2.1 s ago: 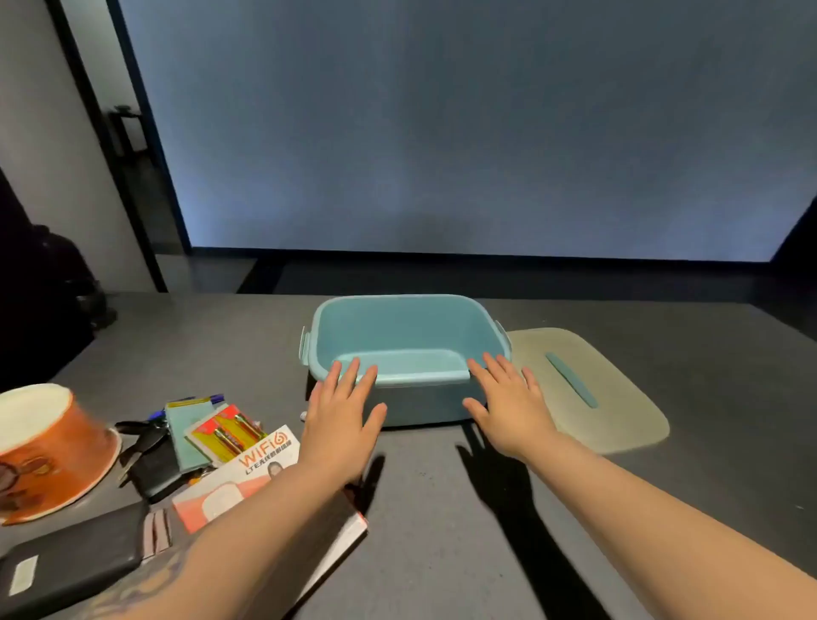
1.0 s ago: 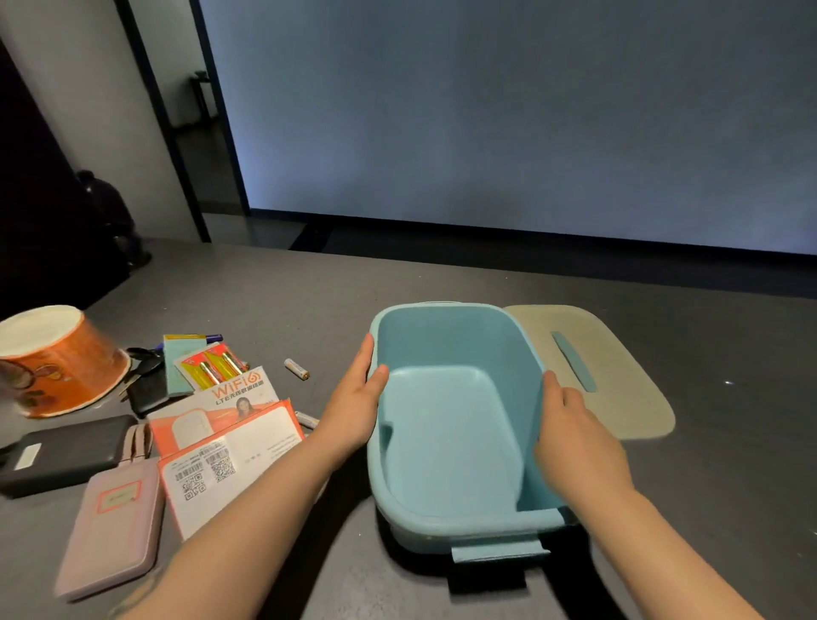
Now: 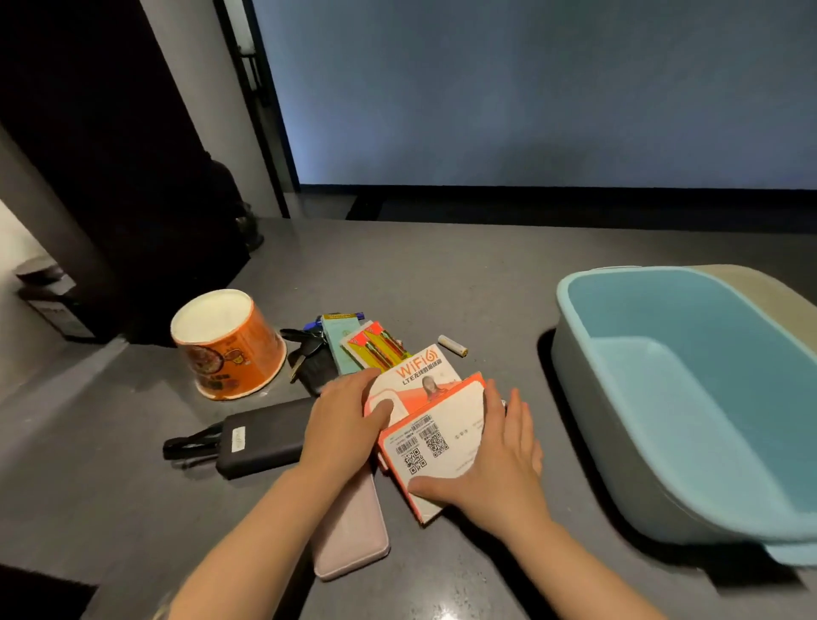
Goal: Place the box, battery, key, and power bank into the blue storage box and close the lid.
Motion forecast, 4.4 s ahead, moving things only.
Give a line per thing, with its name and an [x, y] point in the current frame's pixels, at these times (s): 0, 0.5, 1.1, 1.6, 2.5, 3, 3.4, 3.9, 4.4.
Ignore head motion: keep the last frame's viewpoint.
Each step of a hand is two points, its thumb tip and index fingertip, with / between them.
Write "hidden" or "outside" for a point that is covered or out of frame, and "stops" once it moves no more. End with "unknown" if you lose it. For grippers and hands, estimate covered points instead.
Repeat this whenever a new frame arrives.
orange and white WiFi box: [437, 444] [454, 394] [781, 311] [669, 364] [652, 391] stops
orange and white WiFi box: [408, 384] [408, 340] [590, 237] [640, 255] [703, 283] [683, 336] [657, 353] [660, 357] [678, 363]
left hand: [389, 397]/[379, 366] [396, 351]/[385, 326] [563, 239]/[546, 220] [612, 252]/[596, 234] [677, 297]/[669, 264] [609, 327]/[599, 285] [607, 330]/[596, 290] [592, 328]/[590, 291] [420, 377]/[426, 352]
right hand: [406, 483]/[493, 378] [484, 392]/[504, 356] [774, 330]/[787, 294] [697, 415]/[642, 347] [718, 263]/[699, 274] [653, 337]/[689, 301] [617, 350]/[661, 309] [622, 392]/[642, 318] [472, 357]/[459, 333]

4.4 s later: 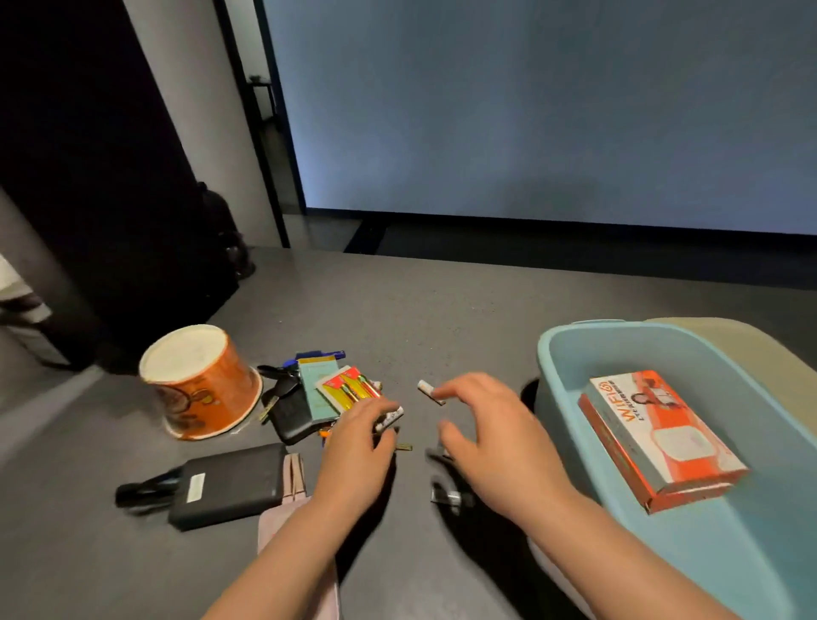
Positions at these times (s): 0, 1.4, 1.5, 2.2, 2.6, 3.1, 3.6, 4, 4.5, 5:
bunch of white batteries: [444, 458] [458, 499] [458, 499] [468, 490] [465, 483] [468, 477] [477, 458] [727, 419] [611, 409] [690, 425]
white AA battery: [430, 391] [430, 391] [430, 391] [432, 383] [444, 386] [440, 398] [445, 388] [547, 351] [526, 365] [613, 368]
white AA battery: hidden [399, 479] [398, 479] [422, 418] [433, 390] [432, 398] [436, 387] [541, 352] [527, 366] [612, 366]
left hand: [393, 428]/[402, 401] [406, 514]/[427, 440] [406, 510]/[426, 445] [453, 391]/[429, 365] [452, 394]/[438, 359] [456, 409]/[448, 380] [457, 399]/[449, 374] [568, 366]/[556, 336] [548, 379]/[535, 350] [642, 388]/[624, 353]
right hand: [440, 416]/[429, 389] [448, 553]/[436, 452] [448, 543]/[435, 456] [441, 519]/[452, 460] [438, 513]/[447, 454] [442, 514]/[450, 457] [446, 495]/[461, 434] [645, 450]/[649, 389] [563, 439]/[564, 400] [614, 412]/[609, 366]

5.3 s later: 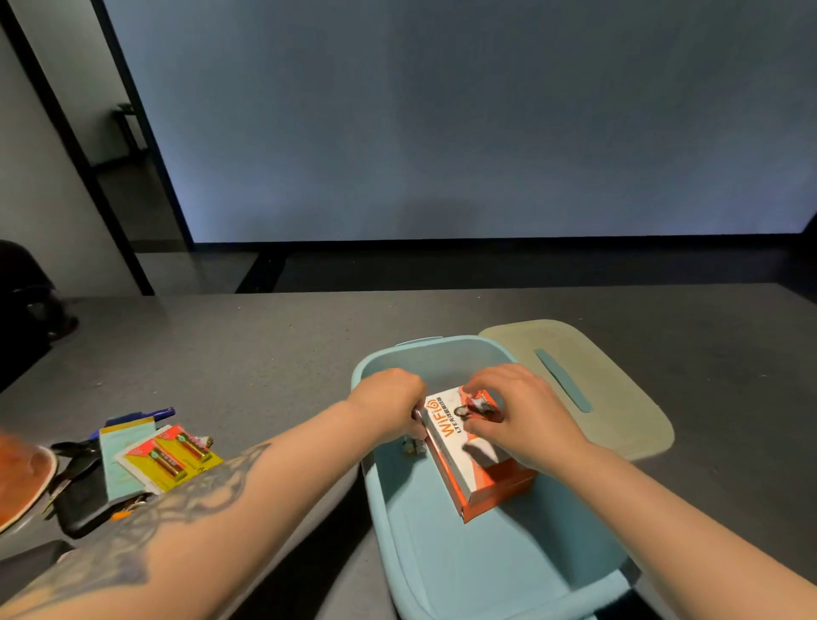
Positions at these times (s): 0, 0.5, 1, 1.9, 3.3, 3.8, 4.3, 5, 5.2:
yellow and red battery pack: [170, 458] [170, 458] [170, 458] [203, 451] [459, 405] [454, 394] [451, 402] [419, 399] [467, 405]
flat teal card pack: [125, 456] [125, 456] [125, 456] [140, 445] [393, 417] [406, 437] [400, 438] [390, 440] [390, 440]
left hand: [425, 431]/[417, 406] [420, 415]/[415, 397] [173, 521]/[180, 502] [146, 463]/[135, 399] [427, 457]/[394, 365] [431, 469]/[401, 408] [435, 450]/[397, 413] [300, 402]/[304, 383] [187, 468]/[191, 446]
right hand: [460, 418]/[461, 388] [433, 417]/[432, 386] [214, 483]/[206, 441] [160, 486]/[226, 400] [440, 430]/[476, 392] [434, 400]/[466, 362] [435, 433]/[460, 384] [386, 406]/[402, 368] [236, 432]/[253, 387]

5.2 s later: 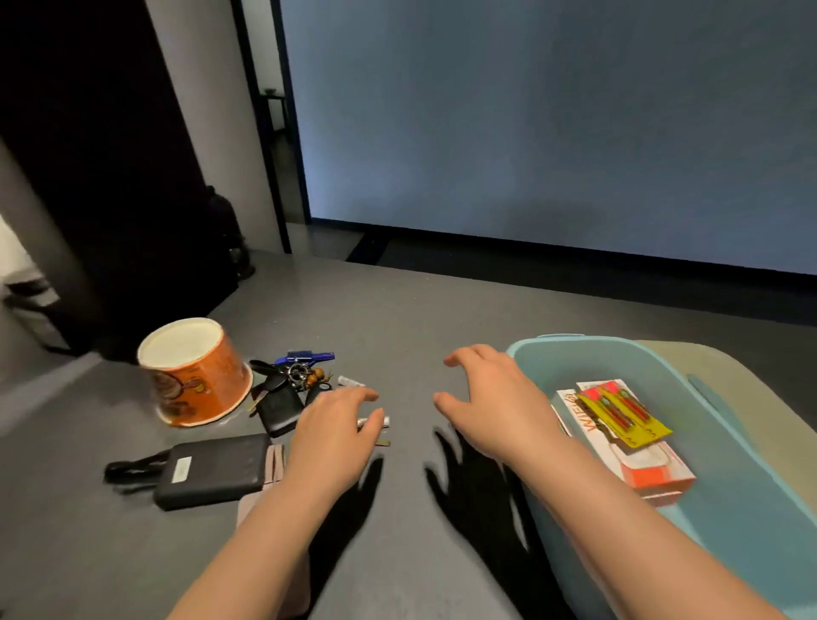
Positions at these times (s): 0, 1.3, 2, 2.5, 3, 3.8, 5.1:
key bunch with blue tag and beads: [301, 372] [318, 374] [369, 308] [676, 376] [574, 386] [565, 456] [565, 456]
key bunch with orange key: [335, 433] [347, 410] [452, 369] [782, 467] [662, 415] [560, 403] [559, 394]
white AA battery: [375, 422] [375, 422] [375, 422] hidden hidden hidden [371, 483]
left hand: [382, 404]/[380, 388] [316, 368]/[315, 356] [370, 281]/[379, 277] [657, 319]/[657, 320] [585, 341]/[579, 346] [537, 349]/[552, 341] [332, 425]/[335, 403]
right hand: [436, 384]/[445, 349] [355, 383]/[367, 394] [465, 319]/[474, 337] [766, 391]/[789, 420] [655, 359]/[675, 379] [562, 378]/[573, 368] [368, 483]/[367, 474]

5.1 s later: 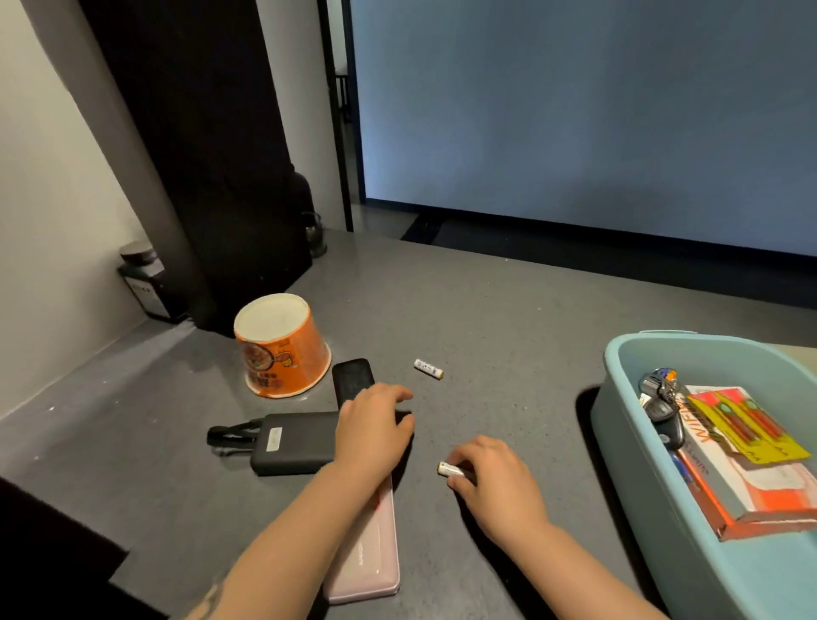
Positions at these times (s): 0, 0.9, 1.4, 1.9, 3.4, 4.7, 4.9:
white AA battery: [429, 368] [454, 398] [642, 379] [722, 390] [744, 415] stops
white AA battery: [452, 470] [501, 449] [740, 419] [770, 409] [743, 397] stops
pink power bank with strap: [366, 543] [366, 543] [366, 543] [366, 543] [366, 543] [445, 516] [447, 517]
black power bank with cables: [296, 442] [296, 442] [296, 442] [296, 442] [296, 442] [340, 470] [335, 463]
left hand: [411, 409]/[412, 387] [466, 405]/[466, 377] [660, 393]/[666, 357] [755, 402]/[754, 370] [460, 381]/[462, 366] [367, 464]/[347, 429] [357, 475]/[313, 416]
right hand: [447, 471]/[445, 460] [479, 462]/[492, 417] [712, 438]/[739, 387] [770, 439]/[757, 389] [544, 402]/[536, 372] [400, 516]/[442, 450] [420, 527]/[456, 456]

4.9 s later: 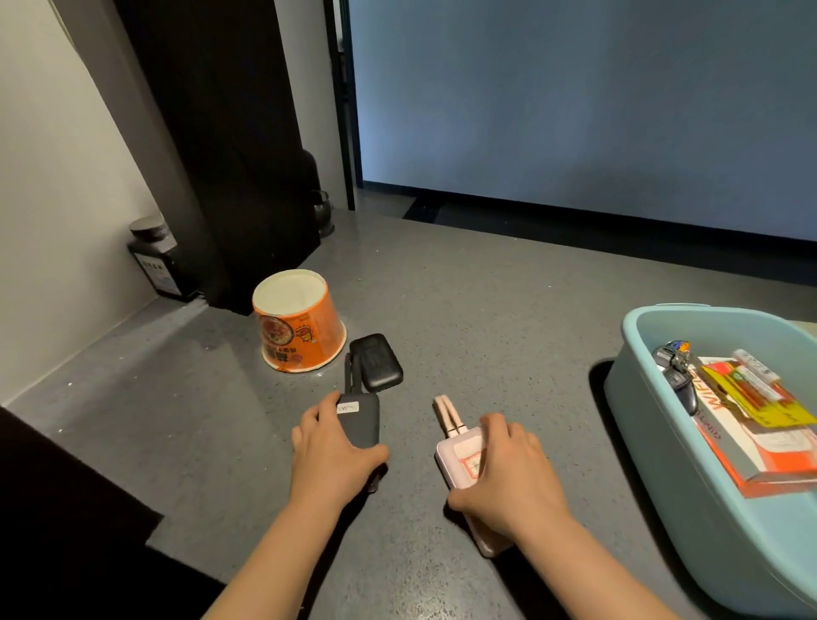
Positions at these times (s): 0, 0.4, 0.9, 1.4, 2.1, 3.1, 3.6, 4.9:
pink power bank with strap: [472, 483] [507, 468] outside [808, 540] outside outside outside hidden
black power bank with cables: [357, 435] [379, 438] [674, 361] [657, 366] outside outside [797, 520] hidden
left hand: [382, 445]/[336, 389] [409, 451]/[365, 386] [732, 384]/[660, 296] [720, 392]/[648, 302] outside [757, 486]/[758, 458] [751, 488]/[768, 462] [340, 392]/[345, 372]
right hand: [447, 492]/[478, 426] [481, 473]/[519, 418] outside outside/[759, 492] outside outside outside/[790, 486] [360, 378]/[388, 343]

